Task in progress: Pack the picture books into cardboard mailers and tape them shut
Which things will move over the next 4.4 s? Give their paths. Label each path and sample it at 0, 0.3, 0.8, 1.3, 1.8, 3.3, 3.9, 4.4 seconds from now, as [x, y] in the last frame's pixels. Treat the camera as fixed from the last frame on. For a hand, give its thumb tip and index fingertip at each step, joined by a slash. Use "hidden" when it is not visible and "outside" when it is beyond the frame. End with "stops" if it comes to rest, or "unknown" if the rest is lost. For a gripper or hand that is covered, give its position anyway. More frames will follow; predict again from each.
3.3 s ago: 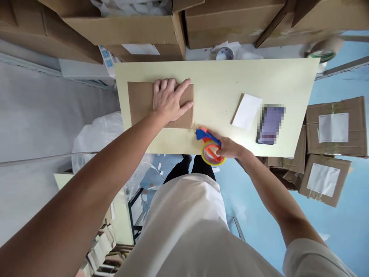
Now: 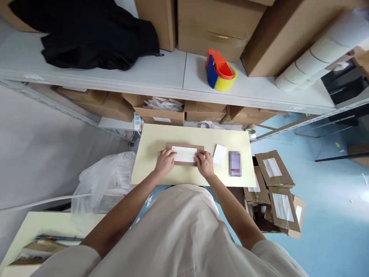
white adhesive label: hidden hidden hidden [227, 149] [214, 134] [204, 144] [172, 160] [168, 168]
left hand: [173, 158]/[179, 156] [196, 152]/[199, 151] [215, 145]/[215, 146] [225, 149]/[223, 149] [225, 143]/[228, 143] [200, 153]/[197, 153] [176, 170]/[178, 170] [175, 176]/[176, 179]
right hand: [198, 158]/[196, 155] [216, 160]/[217, 152] [222, 163]/[218, 163] [226, 151]/[228, 147] [224, 146]/[221, 147] [210, 151]/[215, 140] [180, 172]/[178, 166] [175, 180]/[174, 175]

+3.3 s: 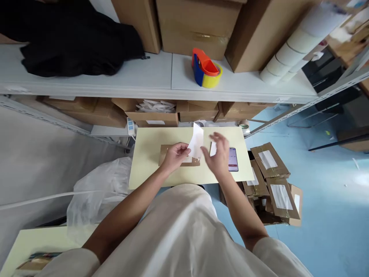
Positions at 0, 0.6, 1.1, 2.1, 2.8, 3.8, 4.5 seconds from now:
white adhesive label: [196, 141] [164, 159] [161, 167] [159, 167] [157, 160] [199, 156] [186, 154]
white label backing paper: hidden hidden hidden hidden [163, 174] [151, 105] hidden
left hand: [192, 150]/[190, 150] [168, 168]/[171, 168] [169, 173]/[170, 177] [162, 176]/[165, 178] [159, 173]/[156, 178] [146, 100]/[150, 103] [174, 154]/[174, 155]
right hand: [202, 147]/[207, 136] [173, 170]/[171, 164] [169, 178]/[168, 173] [163, 179]/[163, 177] [167, 175]/[170, 176] [201, 162]/[203, 165] [201, 158]/[206, 151]

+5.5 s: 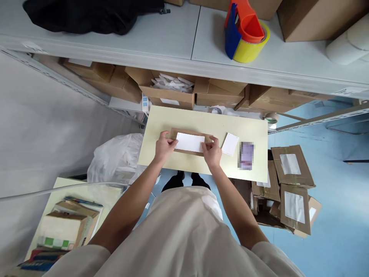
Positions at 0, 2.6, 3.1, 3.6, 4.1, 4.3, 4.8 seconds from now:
brown cardboard mailer: [191, 142] [310, 200] outside hidden hidden hidden hidden
white adhesive label: [190, 142] [309, 199] outside hidden hidden hidden hidden
left hand: [177, 141]/[170, 132] [289, 186]/[297, 166] [272, 188]/[276, 183] [190, 162]/[188, 159] [148, 170]/[148, 169] [143, 184]/[144, 183] [90, 253]/[98, 247]
right hand: [203, 143]/[208, 138] [328, 240]/[338, 239] [287, 221]/[293, 215] [228, 171]/[225, 165] [180, 164]/[178, 162] [173, 161]/[173, 159] [116, 206]/[116, 205]

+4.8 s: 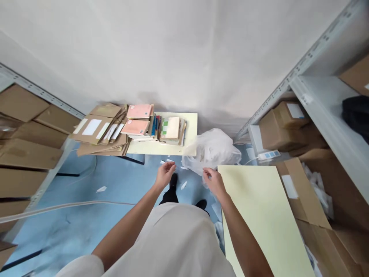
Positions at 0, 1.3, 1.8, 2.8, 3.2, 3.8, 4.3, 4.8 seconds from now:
small pink picture book with tree cover: [140, 111] [144, 116] [178, 133] [254, 237] [266, 234] [285, 255] [290, 270] outside
left hand: [177, 165]/[175, 164] [133, 124]/[129, 115] [164, 133]/[167, 131] [245, 229]/[242, 221] [253, 222]/[248, 217] [269, 233]/[262, 233] [268, 249]/[261, 241] [271, 255]/[266, 247]
right hand: [204, 173]/[201, 170] [150, 119]/[144, 118] [179, 140]/[182, 140] [285, 262]/[276, 252] [296, 263]/[286, 253] outside outside outside

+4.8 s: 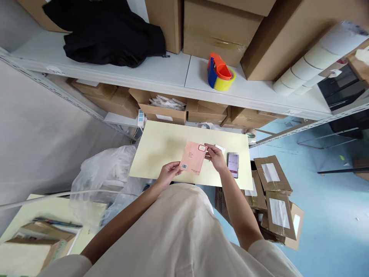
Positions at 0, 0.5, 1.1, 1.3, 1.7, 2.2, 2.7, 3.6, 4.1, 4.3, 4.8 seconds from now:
orange and blue tape dispenser with yellow roll: [220, 73] [220, 73] [220, 73] [220, 73] [220, 73] [220, 73] [220, 73] [220, 73] [224, 76] [215, 130] [203, 162]
small pink picture book with tree cover: [193, 158] [193, 157] [188, 158] [187, 157] [177, 152] [155, 133] stops
left hand: [181, 166]/[183, 163] [179, 162]/[182, 160] [179, 161]/[179, 160] [178, 161]/[179, 159] [169, 161]/[169, 153] [146, 140]/[150, 135] [147, 140]/[151, 135] [195, 99]/[195, 94] [220, 87]/[218, 81] [209, 140]/[207, 131] [199, 168]/[199, 164]
right hand: [207, 149]/[204, 144] [196, 145]/[195, 146] [196, 159]/[196, 152] [195, 160]/[193, 158] [183, 153]/[181, 153] [160, 136]/[159, 136] [162, 136]/[162, 135] unknown

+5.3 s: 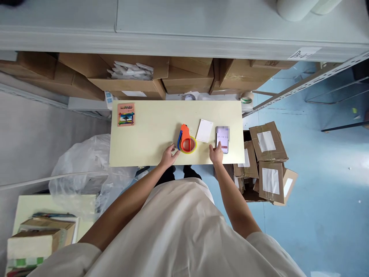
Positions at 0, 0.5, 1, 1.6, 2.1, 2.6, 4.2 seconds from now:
white foam wrapping sheet: hidden hidden hidden hidden [90, 185] outside [141, 147]
left hand: [179, 151]/[176, 145] [146, 165]/[145, 163] [70, 231]/[78, 223] [72, 214]/[77, 210] [84, 185]/[80, 181] [8, 202]/outside [111, 152]/[112, 150]
right hand: [211, 145]/[218, 142] [178, 145]/[182, 133] [78, 211]/[79, 204] [91, 187]/[91, 186] [86, 179]/[85, 179] outside unknown

